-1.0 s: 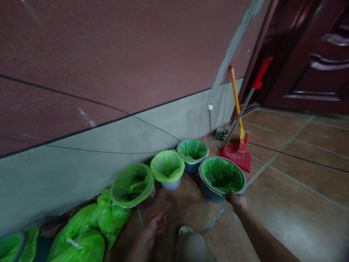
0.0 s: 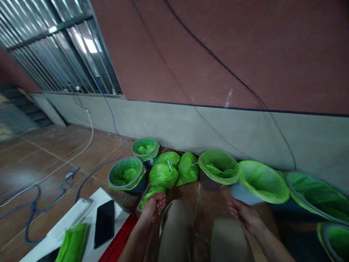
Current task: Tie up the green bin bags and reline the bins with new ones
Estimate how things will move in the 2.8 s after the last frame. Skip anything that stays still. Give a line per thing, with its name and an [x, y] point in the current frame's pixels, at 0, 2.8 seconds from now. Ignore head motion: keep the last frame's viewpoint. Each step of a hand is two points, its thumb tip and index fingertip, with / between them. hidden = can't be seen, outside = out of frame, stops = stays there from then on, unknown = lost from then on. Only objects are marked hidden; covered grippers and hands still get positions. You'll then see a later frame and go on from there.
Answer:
grey bin rim ring: [145, 147] [216, 187]
left hand: [162, 195]/[162, 193] [196, 179]/[194, 184]
right hand: [231, 202]/[231, 200] [235, 199]/[236, 207]

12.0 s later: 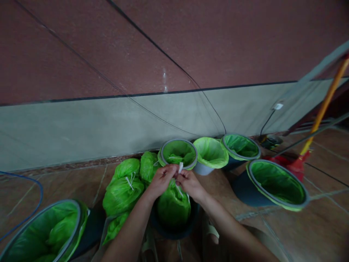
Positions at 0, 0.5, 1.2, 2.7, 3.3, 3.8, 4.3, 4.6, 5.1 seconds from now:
left hand: [176, 167]/[180, 171] [178, 177]/[179, 184] [186, 187]/[182, 197] [181, 182]/[185, 183] [180, 181]/[183, 182] [178, 182]/[179, 183] [176, 173]/[175, 181] [180, 187]/[180, 185] [182, 187]/[184, 183]
right hand: [171, 174]/[172, 178] [195, 157]/[192, 155] [185, 170]/[185, 164] [184, 178]/[182, 180] [184, 172]/[185, 181] [184, 174]/[187, 178] [181, 175]/[180, 178] [179, 181]/[177, 185] [180, 177]/[179, 182]

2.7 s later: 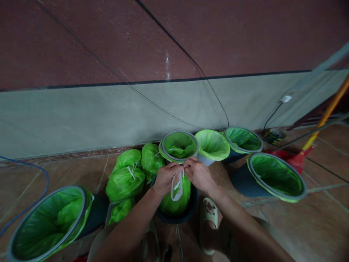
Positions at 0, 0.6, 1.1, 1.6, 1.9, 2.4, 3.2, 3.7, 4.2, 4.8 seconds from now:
left hand: [182, 172]/[185, 173] [180, 170]/[183, 171] [178, 171]/[180, 173] [177, 163]/[175, 171] [180, 176]/[180, 175] [182, 177]/[184, 173] [178, 174]/[180, 161] [179, 175]/[182, 162] [178, 173]/[180, 162] [177, 174]/[181, 174]
right hand: [185, 168]/[182, 170] [185, 163]/[185, 171] [185, 164]/[188, 168] [182, 165]/[181, 168] [179, 171]/[177, 174] [181, 167]/[180, 172] [180, 169]/[179, 176] [183, 171]/[180, 171] [179, 175]/[180, 175] [180, 180]/[180, 179]

